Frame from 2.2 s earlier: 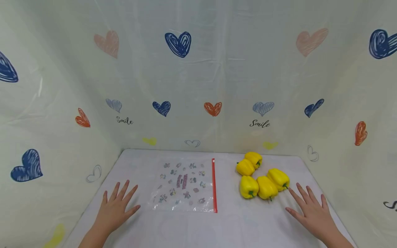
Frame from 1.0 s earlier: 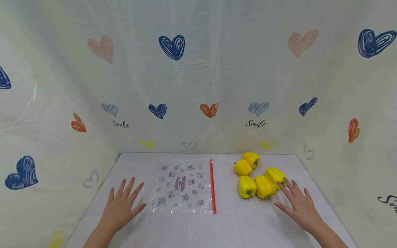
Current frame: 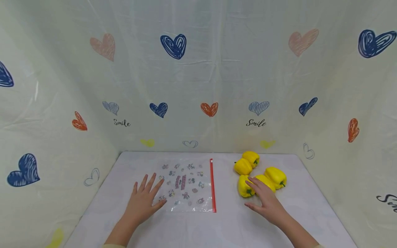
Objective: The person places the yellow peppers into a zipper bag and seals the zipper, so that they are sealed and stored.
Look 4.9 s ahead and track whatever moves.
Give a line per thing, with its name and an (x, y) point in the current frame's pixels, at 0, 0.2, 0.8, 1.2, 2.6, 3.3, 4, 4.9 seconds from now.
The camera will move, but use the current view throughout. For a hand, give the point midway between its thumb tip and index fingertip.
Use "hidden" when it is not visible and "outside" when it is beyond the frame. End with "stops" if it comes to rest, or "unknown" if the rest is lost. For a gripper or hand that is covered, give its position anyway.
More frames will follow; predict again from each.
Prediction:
left hand: (162, 193) (166, 193) (174, 196) (181, 199) (193, 203) (185, 209) (179, 208) (180, 209)
right hand: (245, 194) (236, 196) (221, 199) (215, 200) (213, 202) (214, 196) (213, 189) (212, 193)

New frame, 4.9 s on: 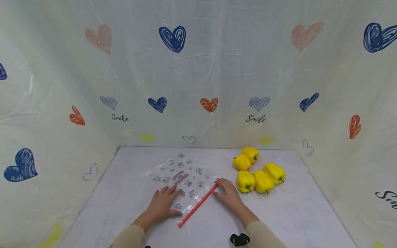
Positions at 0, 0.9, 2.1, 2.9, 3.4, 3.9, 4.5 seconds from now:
right hand: (211, 188) (210, 199) (205, 194) stops

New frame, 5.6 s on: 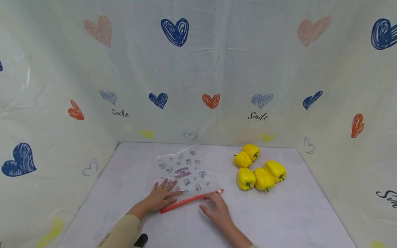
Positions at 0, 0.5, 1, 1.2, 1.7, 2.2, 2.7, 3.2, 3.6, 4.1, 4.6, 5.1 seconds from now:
right hand: (199, 204) (196, 205) (203, 189) (201, 186) (194, 193) (194, 194) unknown

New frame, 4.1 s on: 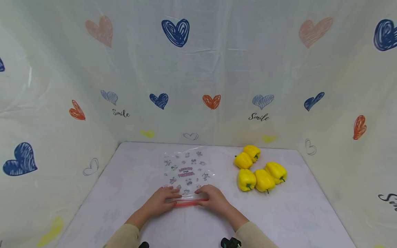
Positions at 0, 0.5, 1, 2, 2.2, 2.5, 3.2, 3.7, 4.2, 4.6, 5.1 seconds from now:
clear printed zipper bag with red zip: (187, 177) (187, 177) (187, 177) (188, 176) (188, 176) (189, 175) (188, 174) (183, 174) (179, 172) stops
left hand: (177, 202) (177, 202) (178, 201) (181, 198) (181, 196) (180, 193) (178, 186) (176, 184) (172, 183) (172, 186) (173, 187)
right hand: (193, 200) (193, 201) (193, 200) (194, 190) (194, 188) (194, 186) (205, 178) (226, 179) (243, 179) stops

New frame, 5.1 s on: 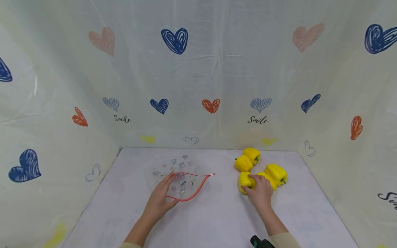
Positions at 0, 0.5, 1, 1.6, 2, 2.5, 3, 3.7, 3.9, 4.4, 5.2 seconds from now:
yellow bell pepper: (247, 183) (246, 183) (243, 182) (239, 181) (235, 183) (230, 186) (224, 192) (210, 197) (208, 196) stops
left hand: (174, 191) (174, 191) (174, 190) (175, 190) (176, 191) (180, 191) (181, 192) (185, 196) (186, 197) stops
right hand: (245, 184) (243, 185) (241, 186) (237, 184) (233, 186) (230, 190) (224, 194) (210, 197) (208, 195) (205, 195) (203, 194)

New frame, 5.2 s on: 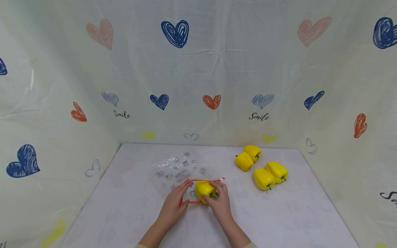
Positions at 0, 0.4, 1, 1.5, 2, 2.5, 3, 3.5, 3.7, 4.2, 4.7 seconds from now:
right hand: (203, 191) (203, 192) (201, 197) (201, 193) (201, 191) (205, 192) (222, 190) (238, 187) (246, 185) (262, 183) (267, 183)

